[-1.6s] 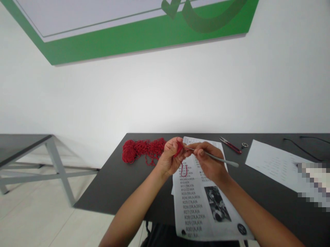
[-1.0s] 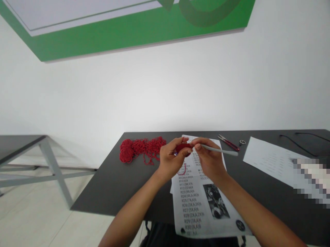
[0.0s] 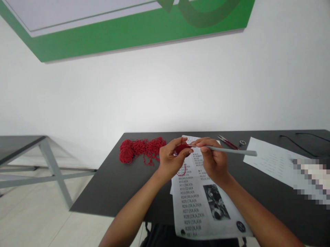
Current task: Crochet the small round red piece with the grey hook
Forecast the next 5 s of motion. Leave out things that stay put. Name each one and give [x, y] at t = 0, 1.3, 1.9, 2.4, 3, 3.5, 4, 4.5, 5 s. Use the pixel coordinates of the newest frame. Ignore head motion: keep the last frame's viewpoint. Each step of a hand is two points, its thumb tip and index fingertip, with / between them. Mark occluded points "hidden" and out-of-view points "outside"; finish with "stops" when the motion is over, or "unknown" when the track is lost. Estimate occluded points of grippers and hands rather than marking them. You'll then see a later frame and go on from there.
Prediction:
grey crochet hook: [223, 150] [211, 160] [204, 159] [210, 145] [203, 164] [210, 157] [211, 156] [208, 153] [208, 146]
small round red crochet piece: [183, 148] [184, 150] [178, 142] [182, 145] [185, 146] [180, 149] [178, 147] [177, 147] [181, 145]
left hand: [192, 148]/[187, 139] [186, 144]/[187, 139] [179, 140]/[180, 131] [185, 144]/[186, 136] [187, 144]/[188, 137] [183, 146]/[182, 136] [178, 145]/[181, 136] [177, 144]/[179, 137] [190, 148]/[185, 138]
right hand: [201, 147]/[197, 147] [191, 151]/[186, 150] [188, 150]/[184, 149] [199, 140]/[195, 145] [189, 151]/[184, 146] [191, 151]/[188, 152] [193, 151]/[192, 152] [195, 148]/[192, 150] [200, 141]/[196, 145]

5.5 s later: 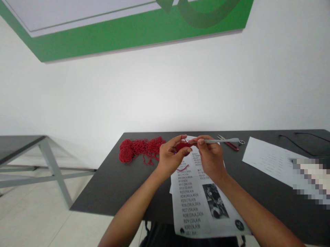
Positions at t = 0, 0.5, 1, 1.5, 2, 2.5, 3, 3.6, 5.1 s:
grey crochet hook: [212, 141] [216, 143] [215, 152] [200, 165] [204, 160] [207, 154] [211, 145] [206, 163] [206, 146]
left hand: [193, 148]/[187, 137] [193, 147]/[187, 136] [191, 146]/[187, 137] [191, 147]/[187, 135] [184, 142]/[183, 134] [180, 140]/[181, 135] [189, 147]/[186, 135] [184, 141]/[187, 138] [185, 146]/[182, 136]
right hand: [199, 139]/[195, 140] [197, 140]/[195, 143] [193, 146]/[190, 146] [190, 152]/[184, 145] [186, 151]/[185, 150] [191, 145]/[187, 145] [197, 140]/[192, 142] [188, 150]/[184, 149] [200, 141]/[197, 146]

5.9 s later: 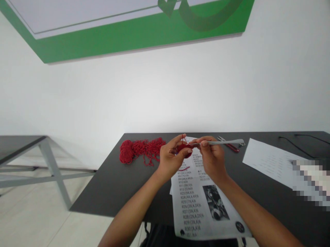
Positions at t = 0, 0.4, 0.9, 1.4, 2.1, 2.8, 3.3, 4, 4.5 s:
grey crochet hook: [215, 143] [217, 145] [208, 165] [213, 156] [208, 149] [200, 165] [205, 159] [208, 158] [204, 149]
small round red crochet piece: [184, 148] [182, 147] [182, 147] [185, 148] [178, 143] [183, 146] [181, 150] [176, 149] [179, 149]
left hand: [192, 149]/[186, 136] [191, 147]/[185, 135] [187, 147]/[186, 137] [188, 144]/[186, 136] [179, 140]/[179, 135] [186, 145]/[186, 136] [181, 142]/[182, 136] [174, 142]/[179, 137] [181, 146]/[181, 139]
right hand: [202, 140]/[197, 143] [199, 142]/[197, 144] [190, 154]/[185, 151] [194, 150]/[188, 145] [196, 141]/[192, 146] [188, 152]/[183, 145] [188, 151]/[187, 152] [192, 153]/[190, 154] [198, 143]/[195, 147]

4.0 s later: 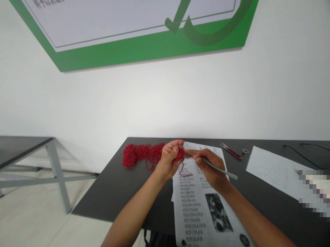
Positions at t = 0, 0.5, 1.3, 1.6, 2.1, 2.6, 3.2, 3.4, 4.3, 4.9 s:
grey crochet hook: [211, 165] [208, 156] [219, 153] [220, 154] [217, 165] [204, 175] [207, 167] [208, 166] [204, 176] [211, 165]
small round red crochet piece: [179, 154] [182, 155] [186, 152] [186, 152] [185, 152] [188, 151] [181, 150] [180, 148] [187, 152] [182, 155]
left hand: [178, 147]/[182, 143] [184, 152]/[184, 144] [194, 155]/[189, 143] [193, 154]/[188, 143] [191, 153]/[189, 143] [194, 153]/[191, 145] [185, 147]/[184, 137] [181, 146]/[181, 136] [187, 148]/[190, 143] [182, 150]/[183, 139]
right hand: [195, 159]/[193, 160] [201, 149]/[199, 153] [202, 148]/[198, 150] [201, 149]/[197, 151] [197, 157]/[193, 157] [193, 161]/[188, 155] [191, 157]/[189, 157] [191, 155]/[187, 152] [192, 158]/[186, 152] [194, 158]/[192, 159]

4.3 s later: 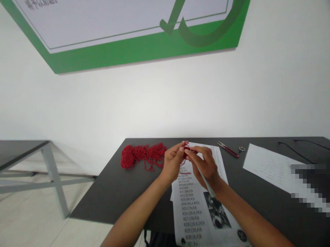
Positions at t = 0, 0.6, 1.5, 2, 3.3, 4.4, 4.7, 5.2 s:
grey crochet hook: [202, 174] [208, 163] [207, 154] [213, 150] [211, 171] [203, 165] [210, 153] [211, 159]
small round red crochet piece: [185, 152] [180, 154] [184, 154] [185, 155] [183, 153] [178, 148] [181, 150] [186, 151]
left hand: [185, 147]/[188, 143] [180, 150]/[181, 138] [191, 154]/[185, 140] [192, 155]/[186, 140] [188, 152]/[186, 142] [180, 145]/[179, 139] [185, 148]/[182, 141] [189, 154]/[189, 142]
right hand: [190, 157]/[184, 152] [191, 157]/[189, 158] [198, 148]/[194, 150] [198, 147]/[193, 149] [193, 159]/[189, 156] [188, 155]/[184, 152] [199, 146]/[196, 153] [192, 151]/[187, 152]

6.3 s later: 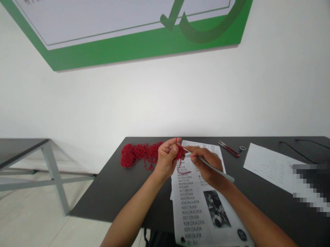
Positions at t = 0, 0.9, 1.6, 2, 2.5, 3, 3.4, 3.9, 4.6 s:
grey crochet hook: [208, 165] [213, 153] [217, 151] [217, 153] [210, 160] [200, 174] [202, 164] [207, 154] [202, 167]
left hand: [178, 147]/[180, 140] [190, 151]/[186, 141] [191, 151]/[188, 143] [190, 151]/[187, 142] [187, 150]/[187, 143] [193, 153]/[189, 142] [182, 145]/[180, 138] [180, 144]/[180, 139] [188, 150]/[187, 140]
right hand: [191, 158]/[189, 158] [194, 149]/[193, 147] [197, 147]/[195, 149] [196, 149]/[193, 150] [192, 154]/[188, 153] [191, 160]/[184, 153] [188, 153]/[185, 153] [195, 147]/[192, 150] [190, 154]/[184, 150]

